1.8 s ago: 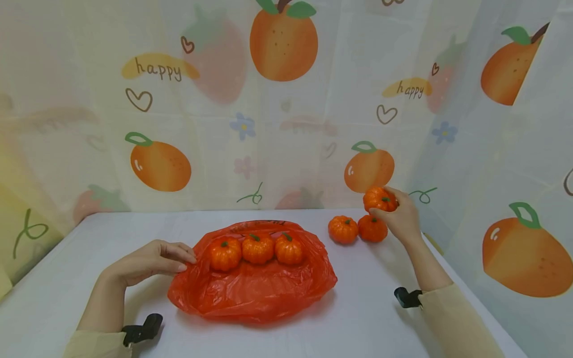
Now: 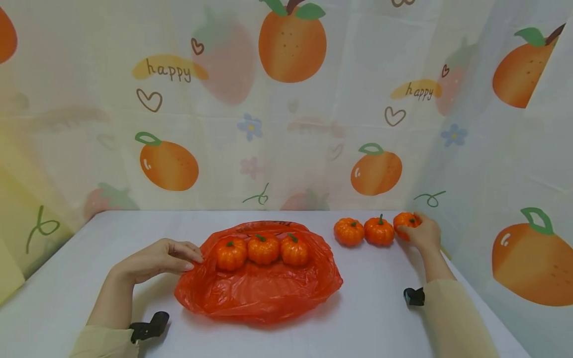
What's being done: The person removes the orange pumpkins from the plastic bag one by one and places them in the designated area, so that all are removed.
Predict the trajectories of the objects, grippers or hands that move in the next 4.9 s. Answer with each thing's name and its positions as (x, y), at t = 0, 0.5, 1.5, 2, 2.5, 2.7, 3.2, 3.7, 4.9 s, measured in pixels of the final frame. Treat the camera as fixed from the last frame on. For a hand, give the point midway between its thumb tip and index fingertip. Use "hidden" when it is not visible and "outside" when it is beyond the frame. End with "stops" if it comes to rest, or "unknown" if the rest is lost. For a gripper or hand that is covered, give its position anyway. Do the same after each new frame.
right hand: (401, 219) (401, 223) (405, 218) (409, 203) (399, 189) (391, 184) (355, 166) (297, 161) (221, 228)

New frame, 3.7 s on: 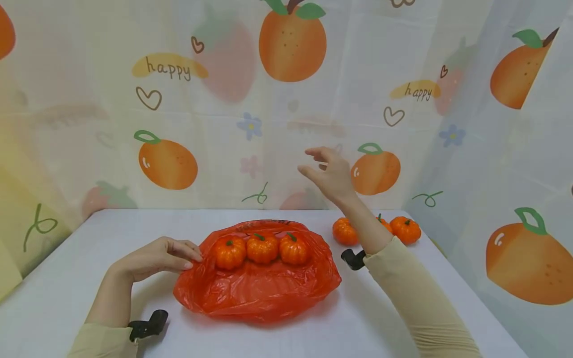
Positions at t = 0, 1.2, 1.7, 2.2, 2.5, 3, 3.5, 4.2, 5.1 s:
right hand: (297, 160) (221, 226) (217, 243) (222, 247) (222, 249) (223, 252) (224, 250) (225, 249) (229, 241)

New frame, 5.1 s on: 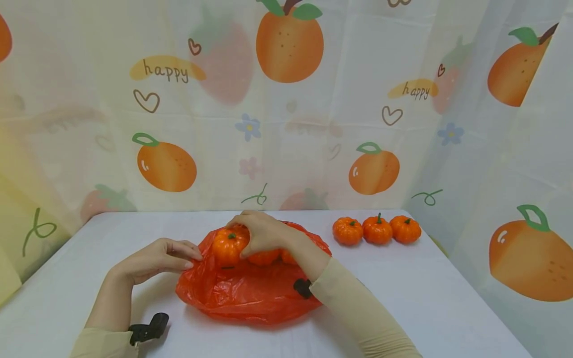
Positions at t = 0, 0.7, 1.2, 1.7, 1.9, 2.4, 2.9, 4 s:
small orange pumpkin: (230, 247) (230, 235) (236, 221) (246, 212) (253, 210) (273, 210) (293, 210) (331, 225)
right hand: (228, 243) (229, 232) (235, 219) (245, 211) (253, 208) (273, 209) (292, 209) (330, 223)

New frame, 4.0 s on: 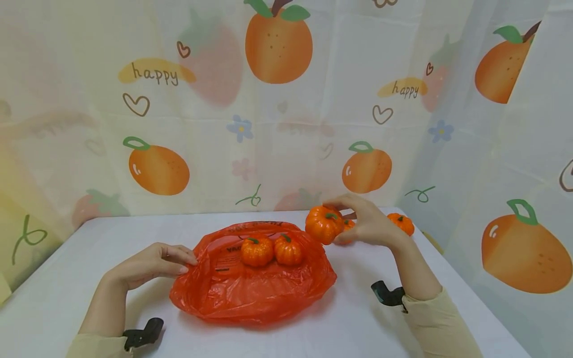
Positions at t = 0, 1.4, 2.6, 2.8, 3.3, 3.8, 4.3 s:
small orange pumpkin: (324, 225) (352, 246) (352, 261) stops
right hand: (323, 222) (353, 243) (352, 256) (353, 256) (354, 256) (355, 251) (356, 242)

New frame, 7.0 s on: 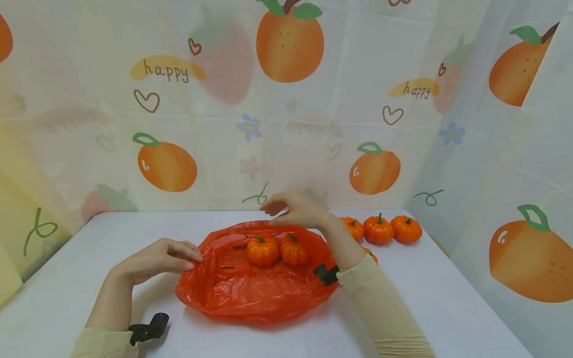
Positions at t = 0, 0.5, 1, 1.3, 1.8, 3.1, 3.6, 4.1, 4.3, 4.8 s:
small orange pumpkin: (262, 250) (262, 250) (262, 250) (262, 251) (262, 250) (258, 248) (257, 244) (259, 234) (259, 231) (264, 225)
right hand: (260, 217) (252, 234) (251, 239) (251, 242) (250, 245) (250, 248) (249, 243) (251, 233) (251, 230) (255, 225)

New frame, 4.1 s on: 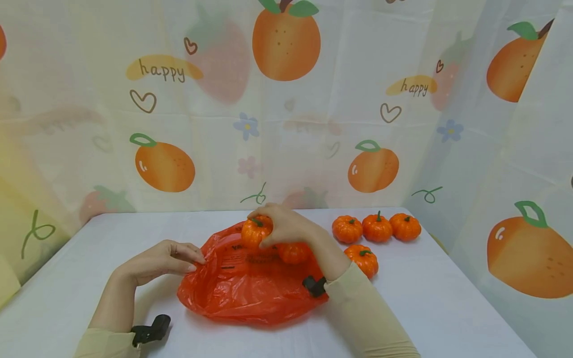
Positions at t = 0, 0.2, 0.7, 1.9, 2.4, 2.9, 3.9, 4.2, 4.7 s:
small orange pumpkin: (257, 234) (258, 230) (262, 224) (293, 215) (309, 219) (328, 224) (356, 228) (369, 226) (384, 225)
right hand: (249, 233) (250, 230) (253, 224) (284, 215) (299, 216) (319, 224) (346, 228) (358, 224) (375, 222)

